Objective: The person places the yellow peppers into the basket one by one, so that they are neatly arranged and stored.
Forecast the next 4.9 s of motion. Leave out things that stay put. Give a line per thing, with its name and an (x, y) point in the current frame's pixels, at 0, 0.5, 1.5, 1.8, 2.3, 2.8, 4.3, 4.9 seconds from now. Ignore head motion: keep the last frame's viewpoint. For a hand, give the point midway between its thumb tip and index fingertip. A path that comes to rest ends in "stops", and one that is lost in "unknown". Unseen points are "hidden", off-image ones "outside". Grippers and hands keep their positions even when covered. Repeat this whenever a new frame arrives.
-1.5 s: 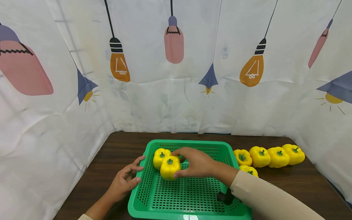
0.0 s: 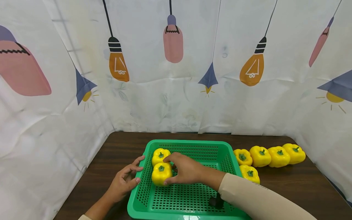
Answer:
right hand: (157, 175) (156, 176) (158, 175) (163, 169) (173, 165) (183, 162) (229, 157) (244, 163)

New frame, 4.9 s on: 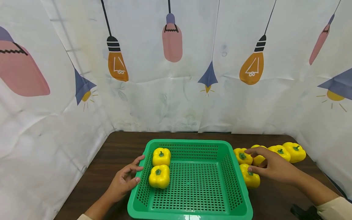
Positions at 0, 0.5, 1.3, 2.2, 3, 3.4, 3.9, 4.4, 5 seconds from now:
yellow bell pepper: (250, 177) (250, 177) (250, 176) (251, 175) (256, 163) (256, 158) (252, 155) (245, 154) (235, 156)
right hand: (244, 162) (249, 171) (249, 176) (250, 174) (257, 163) (257, 158) (254, 154) (246, 154) (236, 156)

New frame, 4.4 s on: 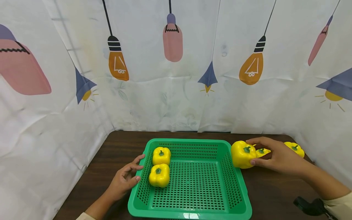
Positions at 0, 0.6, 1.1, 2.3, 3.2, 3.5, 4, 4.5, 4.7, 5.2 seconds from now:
yellow bell pepper: (243, 154) (233, 156) (226, 159) (210, 170) (198, 179) (193, 182) (185, 186) (177, 188) (174, 190) (167, 193)
right hand: (245, 154) (235, 156) (227, 159) (209, 172) (197, 180) (191, 184) (183, 187) (175, 190) (171, 191) (163, 194)

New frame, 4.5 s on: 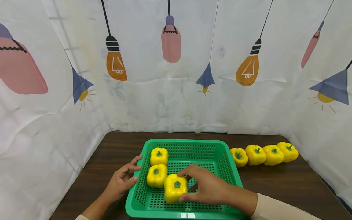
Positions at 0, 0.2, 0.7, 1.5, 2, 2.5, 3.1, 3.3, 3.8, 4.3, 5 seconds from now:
yellow bell pepper: (175, 188) (172, 190) (165, 193) (157, 195) (155, 195) stops
right hand: (173, 190) (170, 191) (161, 194) (153, 197) (151, 198) (150, 198) (150, 199) (149, 200) (152, 194) (167, 184) (186, 180)

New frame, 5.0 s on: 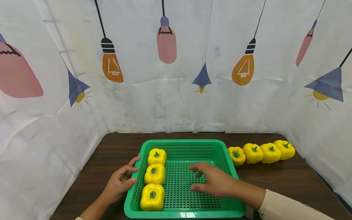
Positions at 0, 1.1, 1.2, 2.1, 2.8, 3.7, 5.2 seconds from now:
right hand: (183, 180) (216, 161) (219, 159) (245, 146) (261, 141) (275, 140) (284, 149)

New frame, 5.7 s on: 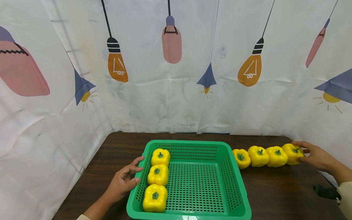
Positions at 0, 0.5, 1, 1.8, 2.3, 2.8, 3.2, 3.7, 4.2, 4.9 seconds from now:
yellow bell pepper: (293, 154) (299, 150) (302, 143) (288, 138) (277, 139) (267, 139) (259, 140) (251, 141) (241, 142) (228, 143)
right hand: (292, 152) (300, 148) (304, 140) (287, 135) (274, 137) (265, 137) (258, 138) (249, 139) (239, 141) (225, 141)

